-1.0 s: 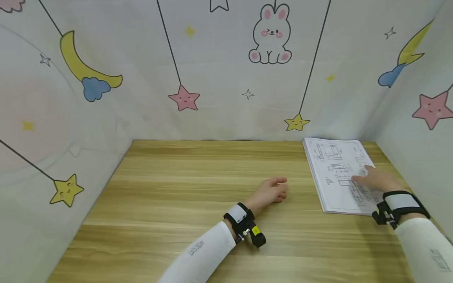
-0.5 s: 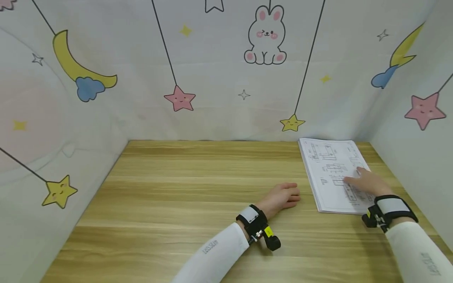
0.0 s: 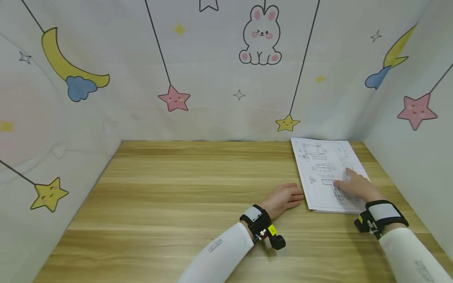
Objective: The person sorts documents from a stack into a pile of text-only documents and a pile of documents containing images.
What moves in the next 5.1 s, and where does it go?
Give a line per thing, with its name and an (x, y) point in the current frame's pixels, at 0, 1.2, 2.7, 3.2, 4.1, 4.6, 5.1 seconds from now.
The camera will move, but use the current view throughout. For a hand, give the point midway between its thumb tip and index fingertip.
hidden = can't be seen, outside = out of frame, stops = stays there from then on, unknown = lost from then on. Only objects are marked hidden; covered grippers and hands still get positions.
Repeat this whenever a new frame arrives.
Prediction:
technical drawing sheet: (329, 173) (302, 161) (194, 157) (174, 171) (171, 174) stops
left hand: (294, 186) (275, 177) (161, 170) (142, 181) (147, 175) (198, 165) (247, 171)
right hand: (336, 175) (320, 163) (219, 167) (198, 175) (197, 178) (242, 163) (302, 158)

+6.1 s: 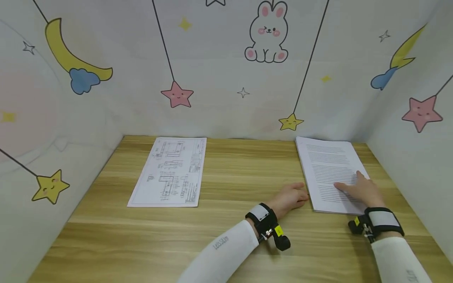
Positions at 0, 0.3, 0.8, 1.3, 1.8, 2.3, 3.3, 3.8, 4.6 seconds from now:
text-only sheet: (334, 173) (334, 174) (333, 174) (331, 173) (322, 172) (295, 156) (250, 175) stops
technical drawing sheet: hidden hidden hidden hidden (353, 176) (353, 176) (353, 176) (353, 176) (335, 177)
left hand: (302, 190) (306, 191) (305, 189) (303, 187) (296, 183) (266, 170) (220, 187) (242, 177) (297, 187)
right hand: (342, 178) (342, 179) (340, 179) (339, 180) (330, 175) (318, 160) (268, 177) (302, 164) (346, 180)

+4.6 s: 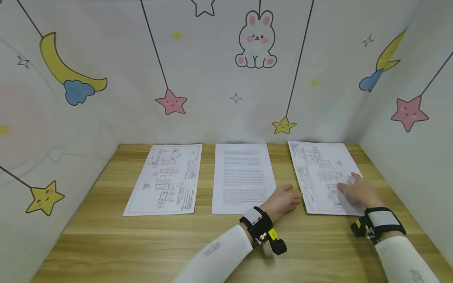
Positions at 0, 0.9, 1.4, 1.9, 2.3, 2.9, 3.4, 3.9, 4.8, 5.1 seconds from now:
technical drawing sheet: (326, 177) (314, 175) (276, 152) (215, 151) (180, 164) (169, 178) stops
left hand: (292, 190) (289, 183) (247, 168) (186, 170) (151, 179) (134, 189) (155, 171) (221, 170) (297, 191) (297, 190)
right hand: (340, 180) (325, 177) (302, 166) (240, 171) (203, 184) (190, 192) (220, 177) (279, 165) (339, 183) (337, 184)

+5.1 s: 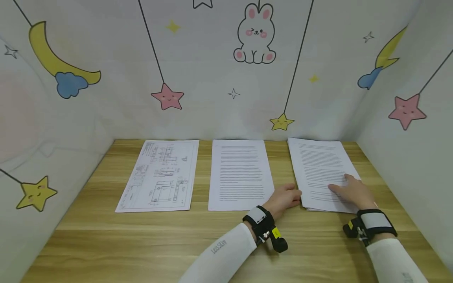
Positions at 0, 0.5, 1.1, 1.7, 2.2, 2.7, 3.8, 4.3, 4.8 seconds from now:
text-only sheet: (324, 174) (320, 174) (319, 174) (322, 173) (311, 175) (285, 161) (237, 174) stops
left hand: (294, 187) (296, 187) (290, 179) (296, 184) (277, 180) (250, 168) (202, 182) (231, 174) (280, 181)
right hand: (334, 182) (328, 182) (328, 179) (329, 180) (328, 178) (307, 162) (262, 170) (288, 165) (328, 173)

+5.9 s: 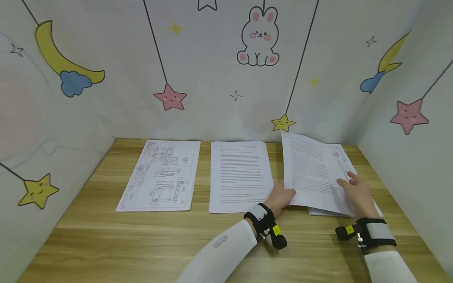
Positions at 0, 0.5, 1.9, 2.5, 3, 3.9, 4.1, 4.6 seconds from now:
text-only sheet: (315, 173) (296, 155) (243, 172) stops
technical drawing sheet: (344, 164) (344, 164) (344, 164) (344, 164) (328, 177) (328, 175) (327, 174) (328, 171)
left hand: (291, 185) (265, 171) (219, 173) (275, 182) (296, 191) (298, 190) (298, 190) (294, 188)
right hand: (339, 175) (316, 164) (271, 174) (326, 173) (344, 185) (337, 186) stops

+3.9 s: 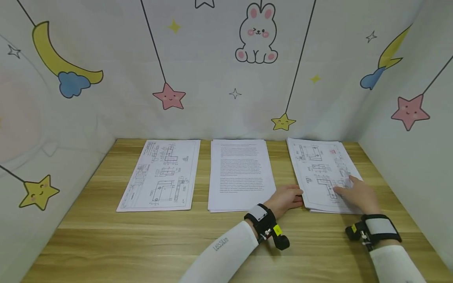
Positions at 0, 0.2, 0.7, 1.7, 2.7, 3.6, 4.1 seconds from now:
technical drawing sheet: (325, 174) (324, 173) (324, 171) (332, 169) (330, 169) (325, 168) (279, 168)
left hand: (298, 188) (298, 188) (294, 186) (293, 180) (280, 179) (285, 176) (253, 158)
right hand: (338, 184) (338, 183) (338, 184) (338, 181) (332, 174) (327, 174) (299, 168)

